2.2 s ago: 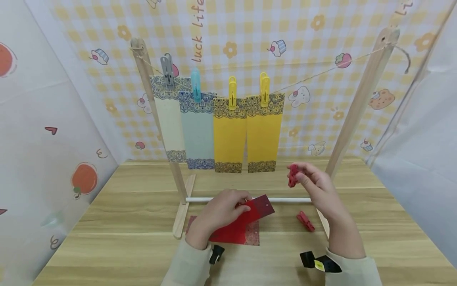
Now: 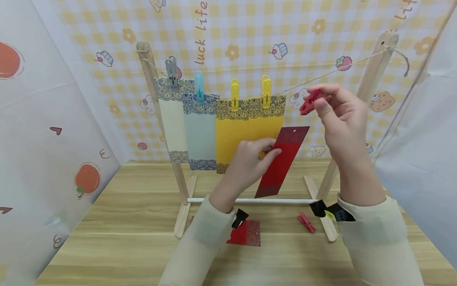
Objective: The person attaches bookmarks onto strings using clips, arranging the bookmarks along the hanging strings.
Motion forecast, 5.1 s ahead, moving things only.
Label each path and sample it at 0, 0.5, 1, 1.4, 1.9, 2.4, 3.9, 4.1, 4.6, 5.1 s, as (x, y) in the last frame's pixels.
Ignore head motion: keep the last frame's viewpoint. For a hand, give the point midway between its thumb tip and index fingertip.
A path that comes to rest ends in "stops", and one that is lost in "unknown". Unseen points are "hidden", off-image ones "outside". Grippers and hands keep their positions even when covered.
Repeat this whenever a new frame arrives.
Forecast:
red bookmark: (283, 161) (291, 149) (293, 142) (294, 140) (294, 136) (294, 136) (296, 131) stops
red clothespin: (311, 102) (311, 83) (308, 74) (306, 77) (305, 84) (303, 89) (302, 85) stops
left hand: (280, 151) (285, 135) (286, 126) (286, 125) (286, 122) (285, 125) (258, 174) (254, 185) (240, 197) (240, 211)
right hand: (308, 94) (309, 74) (303, 62) (301, 63) (298, 73) (296, 79) (327, 126) (323, 144) (309, 179) (296, 201)

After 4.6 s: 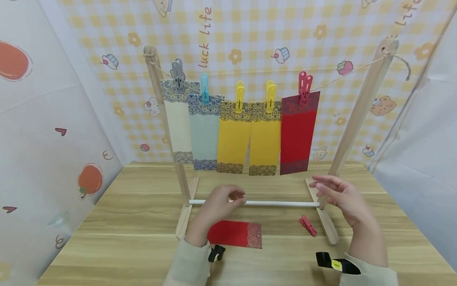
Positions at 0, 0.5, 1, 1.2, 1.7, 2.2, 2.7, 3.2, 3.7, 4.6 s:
red clothespin: (308, 226) (308, 226) (308, 226) (308, 226) (307, 223) (308, 222) (308, 221) (307, 219) (304, 214) (306, 196)
left hand: (244, 199) (243, 214) (245, 227) (243, 229) (238, 233) (237, 235) (238, 235) (237, 234) (238, 233) (241, 230)
right hand: (313, 182) (300, 204) (301, 215) (303, 219) (303, 223) (303, 223) (304, 222) (302, 215) (300, 215) (300, 194)

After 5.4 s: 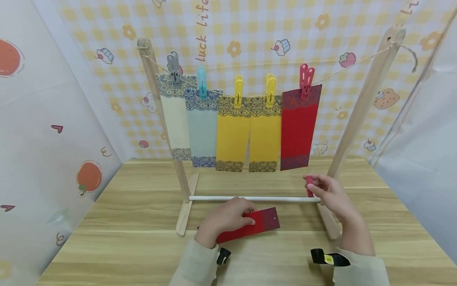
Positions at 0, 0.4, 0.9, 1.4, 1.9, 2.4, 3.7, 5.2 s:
red bookmark: (240, 227) (251, 217) (262, 204) (273, 191) (286, 175) (303, 160) (329, 133) hidden
red clothespin: (310, 186) (314, 180) (324, 171) (332, 154) (346, 130) (350, 107) (362, 54) hidden
left hand: (252, 224) (263, 213) (272, 202) (282, 187) (293, 168) (299, 156) (315, 127) unknown
right hand: (305, 182) (309, 177) (319, 169) (330, 150) (345, 123) (348, 99) (364, 38) unknown

